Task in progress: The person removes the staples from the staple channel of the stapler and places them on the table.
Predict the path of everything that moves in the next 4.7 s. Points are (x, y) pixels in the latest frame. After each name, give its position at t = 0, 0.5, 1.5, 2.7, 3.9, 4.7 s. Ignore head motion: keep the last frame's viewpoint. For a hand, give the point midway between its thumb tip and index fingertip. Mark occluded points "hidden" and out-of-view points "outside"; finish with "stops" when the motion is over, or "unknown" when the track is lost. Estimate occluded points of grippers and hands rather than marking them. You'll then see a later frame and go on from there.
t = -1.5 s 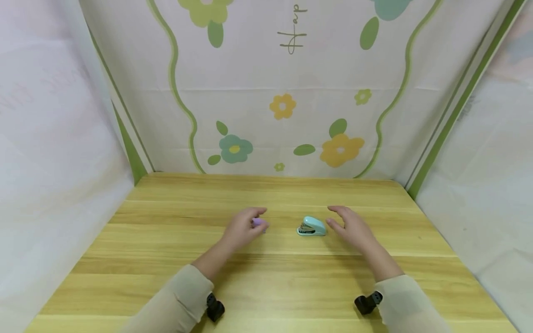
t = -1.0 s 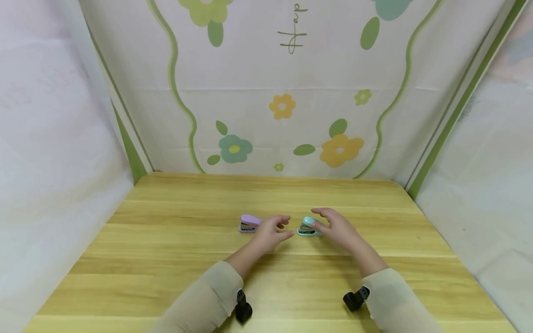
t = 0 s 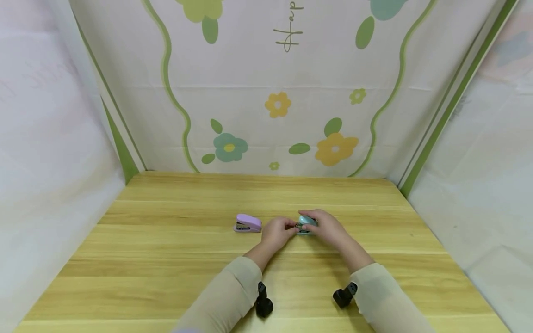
mint green stapler: (306, 225) (307, 226) (315, 226) (318, 227) (320, 225) (322, 224)
right hand: (301, 220) (309, 217) (327, 215) (343, 214) (308, 232) (305, 230)

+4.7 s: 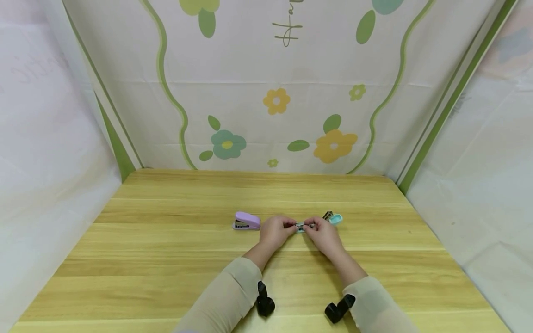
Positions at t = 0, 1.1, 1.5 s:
silver strip of staples: hidden (305, 226) (316, 239)
right hand: (304, 227) (309, 229) (319, 241)

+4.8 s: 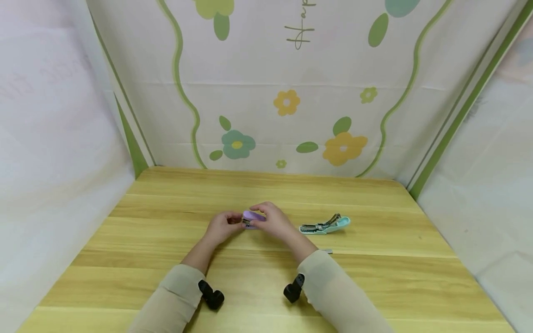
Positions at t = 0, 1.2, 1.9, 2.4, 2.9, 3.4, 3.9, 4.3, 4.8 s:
purple stapler: (252, 219) (255, 221) (262, 222) (266, 222) (267, 222) (265, 223) (266, 221) stops
right hand: (249, 217) (253, 211) (270, 211) (282, 215) (284, 216) (272, 217) (254, 227) stops

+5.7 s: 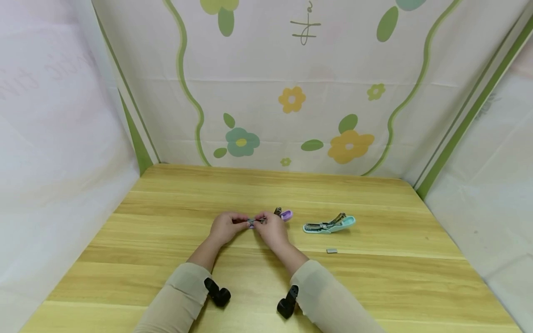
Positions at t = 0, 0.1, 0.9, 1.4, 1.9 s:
silver strip of staples: (252, 221) (252, 221) (255, 224) (267, 240) (267, 245)
right hand: (253, 223) (253, 222) (258, 227) (268, 243) (268, 249)

